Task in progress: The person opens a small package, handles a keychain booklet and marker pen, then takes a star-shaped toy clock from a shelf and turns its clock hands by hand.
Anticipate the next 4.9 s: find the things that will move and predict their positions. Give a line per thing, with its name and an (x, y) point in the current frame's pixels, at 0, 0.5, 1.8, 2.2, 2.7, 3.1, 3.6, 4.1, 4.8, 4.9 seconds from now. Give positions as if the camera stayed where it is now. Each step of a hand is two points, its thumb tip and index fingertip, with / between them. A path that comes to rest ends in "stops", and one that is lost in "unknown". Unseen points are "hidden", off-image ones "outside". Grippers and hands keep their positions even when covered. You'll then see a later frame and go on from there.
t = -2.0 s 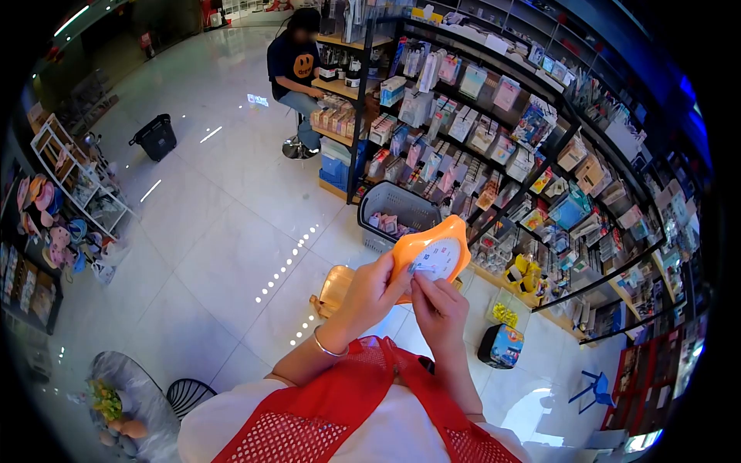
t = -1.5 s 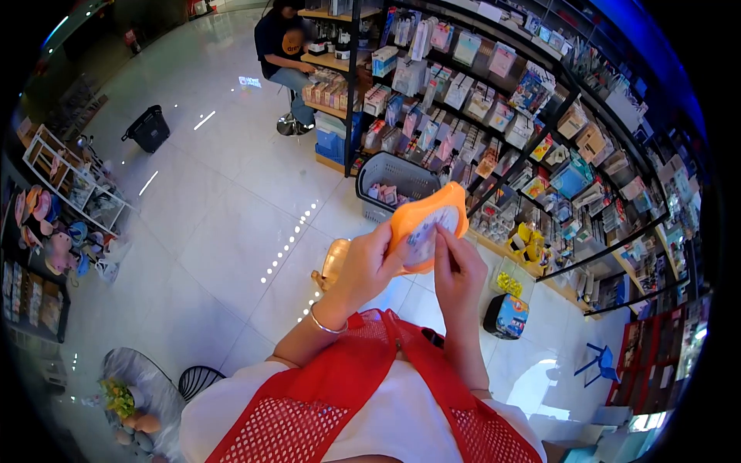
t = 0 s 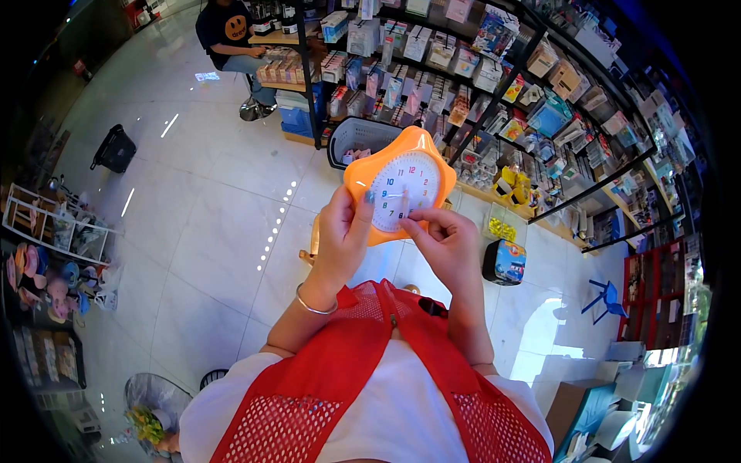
orange star-shaped toy clock: (402, 189) (406, 194) (471, 302) (463, 333) (472, 343) (470, 335) (443, 318) (414, 295) (389, 292) (384, 291)
left hand: (368, 194)/(372, 188) (372, 199)/(378, 192) (449, 321)/(437, 308) (445, 353)/(435, 337) (454, 364)/(444, 350) (448, 360)/(438, 340) (416, 337)/(411, 315) (376, 311)/(377, 304) (344, 309)/(353, 289) (340, 308)/(349, 288)
right hand: (408, 226)/(412, 218) (420, 230)/(421, 223) (452, 320)/(465, 313) (450, 348)/(459, 345) (464, 347)/(471, 344) (460, 341)/(467, 340) (425, 336)/(430, 333) (409, 325)/(418, 323) (396, 322)/(405, 318) (392, 324)/(401, 320)

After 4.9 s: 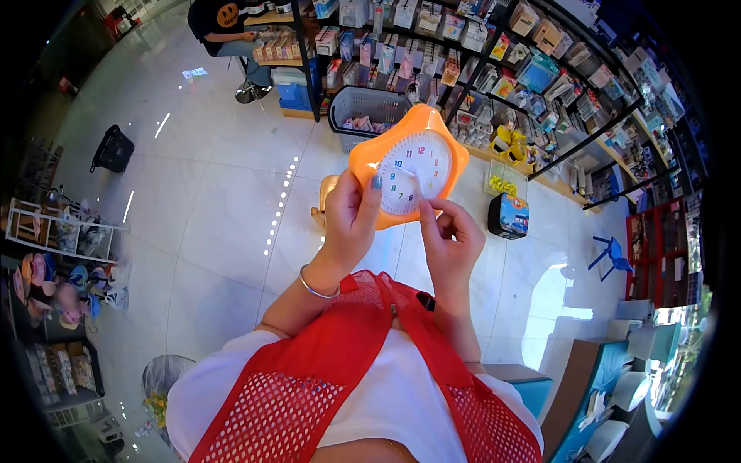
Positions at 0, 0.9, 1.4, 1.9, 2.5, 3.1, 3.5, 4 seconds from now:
orange star-shaped toy clock: (411, 170) (409, 169) (413, 168) (417, 170) (420, 175) (425, 180) (428, 187) (429, 192)
left hand: (376, 181)/(380, 169) (368, 183)/(375, 167) (370, 176)/(379, 159) (373, 172)/(383, 159) (376, 178)/(385, 162) (380, 181)/(390, 167) (382, 187)/(393, 173) (387, 199)/(396, 182)
right hand: (421, 209)/(428, 203) (405, 223)/(411, 215) (412, 221)/(418, 214) (431, 207)/(439, 198) (445, 201)/(452, 194) (455, 196)/(464, 190) (456, 197)/(463, 188) (452, 207)/(456, 186)

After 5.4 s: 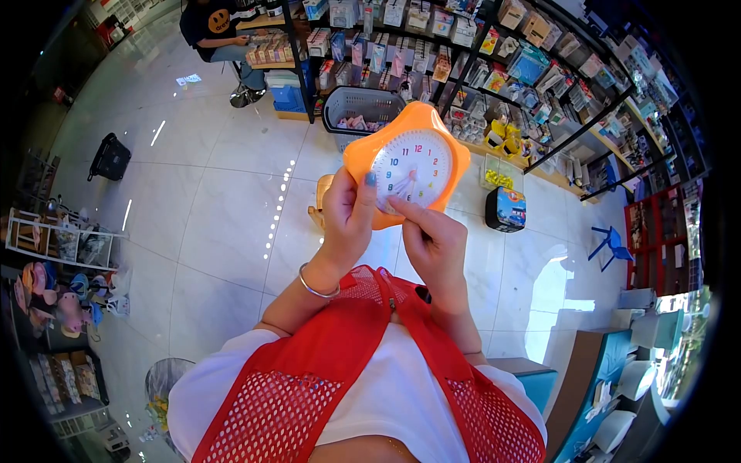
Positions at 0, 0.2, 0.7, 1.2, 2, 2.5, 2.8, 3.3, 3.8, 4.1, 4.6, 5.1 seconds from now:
orange star-shaped toy clock: (409, 167) (400, 165) (400, 165) (401, 161) (401, 166) (412, 167) (403, 161) (399, 161) stops
left hand: (367, 178)/(375, 162) (358, 173)/(367, 159) (355, 177)/(361, 159) (361, 177)/(368, 160) (366, 176)/(373, 166) (383, 182)/(384, 174) (371, 174)/(373, 166) (366, 176)/(368, 169) (359, 174)/(362, 166) stops
right hand: (409, 218)/(397, 201) (410, 219)/(400, 200) (404, 214)/(411, 204) (397, 213)/(404, 207) (423, 190)/(428, 167) (398, 198)/(402, 180) (386, 208)/(389, 195) (397, 205)/(401, 193) (427, 191)/(431, 183) (439, 172)/(445, 165) (422, 178)/(426, 167) (382, 209)/(383, 196)

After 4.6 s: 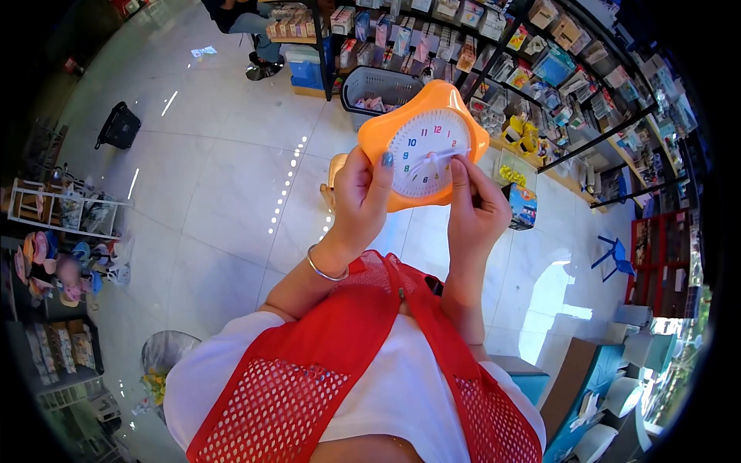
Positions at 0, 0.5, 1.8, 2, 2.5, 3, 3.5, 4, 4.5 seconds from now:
orange star-shaped toy clock: (426, 149) (432, 151) (435, 156) (435, 147) (420, 138) (422, 138) (439, 161) (412, 135) (421, 140)
left hand: (388, 159)/(394, 146) (391, 158)/(396, 146) (395, 163)/(402, 150) (394, 156)/(400, 146) (377, 146)/(383, 136) (380, 144)/(386, 133) (414, 166)/(409, 155) (372, 140)/(378, 132) (380, 145)/(388, 132)
right hand: (455, 167)/(460, 156) (412, 194)/(414, 181) (455, 162)/(461, 143) (417, 171)/(420, 150) (416, 193)/(418, 176) (459, 167)/(464, 154) (455, 156)/(460, 140) (405, 192)/(404, 175) (456, 170)/(462, 157)

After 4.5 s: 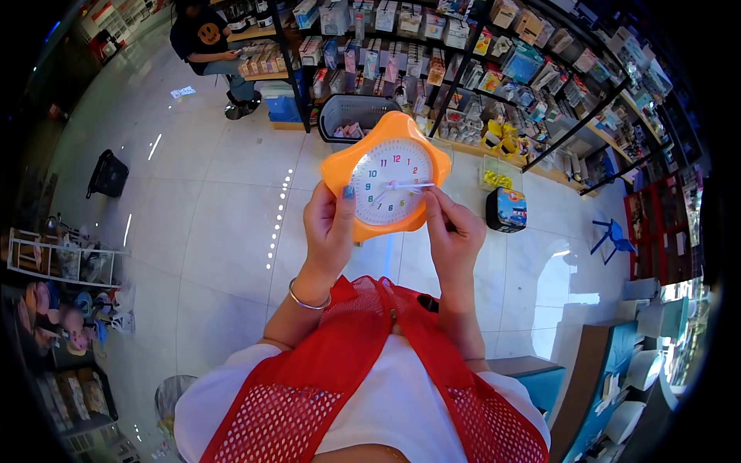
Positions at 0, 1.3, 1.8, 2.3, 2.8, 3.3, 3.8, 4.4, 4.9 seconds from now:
orange star-shaped toy clock: (388, 178) (386, 187) (393, 185) (369, 178) (394, 210) (396, 206) (390, 199) (379, 196) (378, 198)
left hand: (348, 191)/(355, 175) (350, 200)/(355, 183) (361, 196)/(361, 196) (339, 205)/(338, 189) (362, 225)/(360, 213) (373, 226)/(367, 210) (361, 219)/(357, 210) (344, 220)/(346, 199) (339, 215)/(345, 197)
right hand: (427, 200)/(431, 186) (426, 195)/(429, 180) (375, 225)/(376, 212) (394, 219)/(399, 209) (427, 204)/(434, 195) (393, 225)/(392, 214) (379, 246)/(377, 237) (402, 233)/(405, 223) (417, 210)/(421, 200)

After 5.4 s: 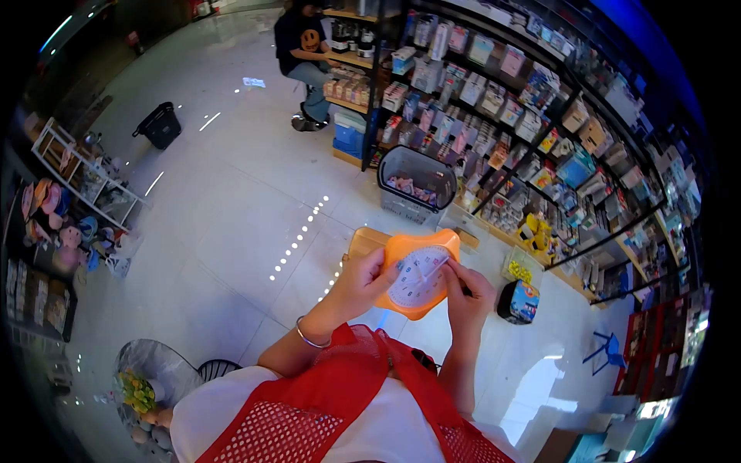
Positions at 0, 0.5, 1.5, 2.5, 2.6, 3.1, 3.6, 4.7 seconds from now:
orange star-shaped toy clock: (418, 274) (337, 238) (371, 237) (365, 232) (367, 232) (365, 233) (371, 240) (370, 246)
left hand: (399, 266)/(396, 268) (322, 234)/(319, 236) (346, 243)/(346, 244) (338, 239)/(339, 237) (340, 239)/(340, 239) (336, 235)/(342, 231) (343, 240)/(346, 237) (345, 247)/(344, 247)
right hand: (444, 269)/(448, 260) (339, 243)/(344, 236) (355, 257)/(366, 233) (354, 259)/(351, 241) (357, 258)/(354, 242) (355, 267)/(349, 247) (365, 267)/(357, 253) (379, 243)/(389, 242)

